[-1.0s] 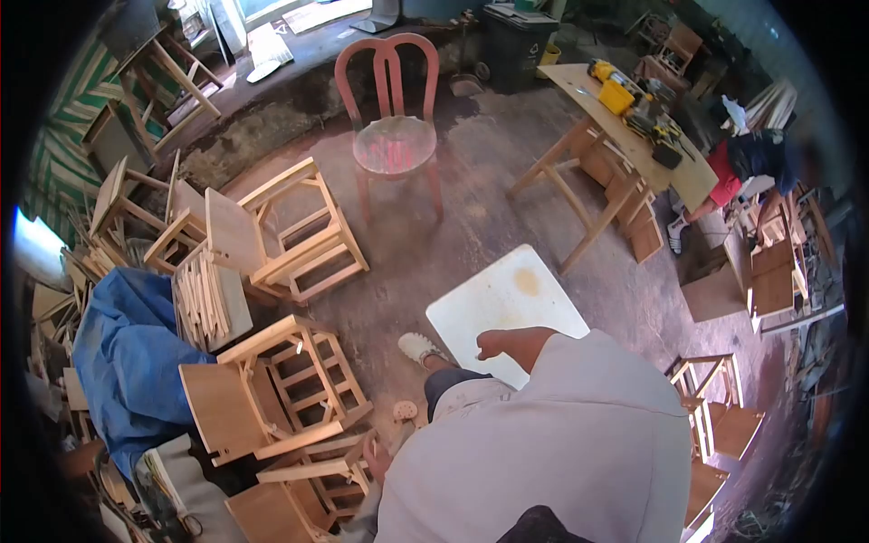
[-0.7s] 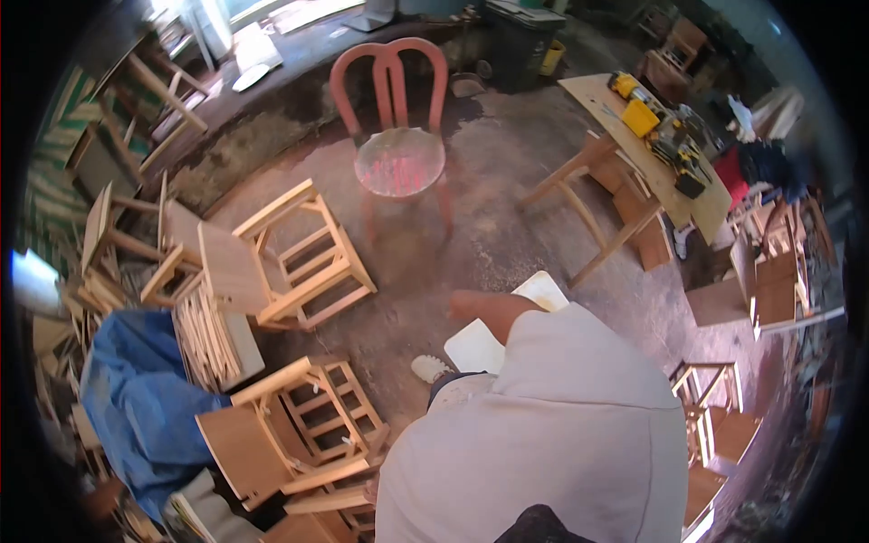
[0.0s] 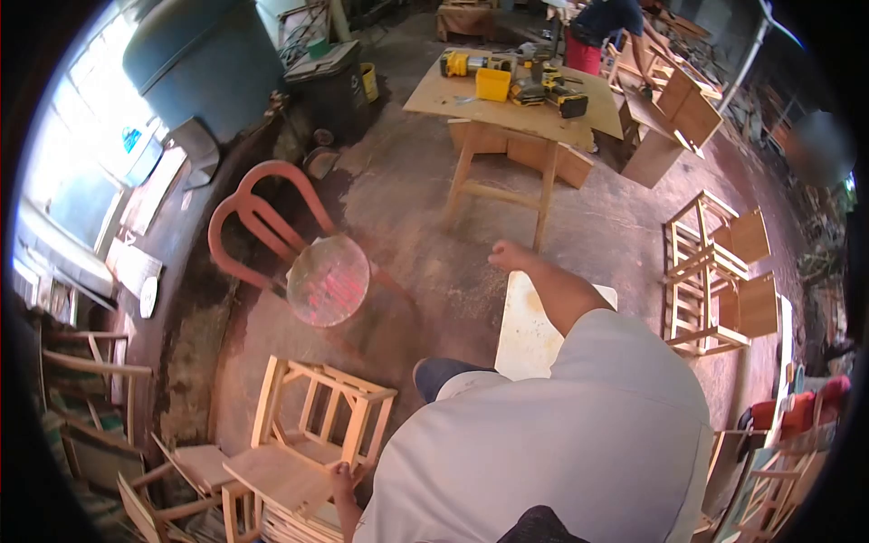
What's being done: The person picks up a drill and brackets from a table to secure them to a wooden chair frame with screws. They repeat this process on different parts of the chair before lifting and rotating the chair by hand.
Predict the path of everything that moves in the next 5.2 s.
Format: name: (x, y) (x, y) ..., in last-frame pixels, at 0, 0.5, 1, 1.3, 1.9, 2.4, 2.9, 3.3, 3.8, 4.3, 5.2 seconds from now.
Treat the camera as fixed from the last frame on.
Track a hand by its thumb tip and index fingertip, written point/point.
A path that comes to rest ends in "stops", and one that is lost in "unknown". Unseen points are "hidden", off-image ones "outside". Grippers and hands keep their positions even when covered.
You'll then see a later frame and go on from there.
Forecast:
small yellow plastic bin: (493, 84) (493, 84) (466, 74) stops
wooden chair frame with plywood backrest: (310, 437) (310, 437) (310, 437) (310, 437) (310, 437) (310, 437) (310, 437) (310, 437) (337, 422) (348, 437) (597, 338)
left hand: (346, 462)/(347, 462) (344, 368)/(345, 370) (331, 247)/(327, 252) (338, 258)/(335, 261) (352, 321)/(347, 327) (411, 471)/(416, 474) (393, 452)/(402, 455) (354, 434)/(367, 439) (348, 448)/(354, 445) (360, 404)/(378, 402) (618, 229)/(606, 232)
right hand: (489, 260)/(493, 249) (489, 88)/(497, 80) (469, 77)/(473, 75) (426, 113)/(426, 110) (384, 195)/(381, 195) (354, 324)/(349, 322) (296, 351)/(293, 350) (269, 373)/(265, 370) (275, 412)/(274, 411) (250, 425)/(251, 429) (585, 401)/(583, 405)

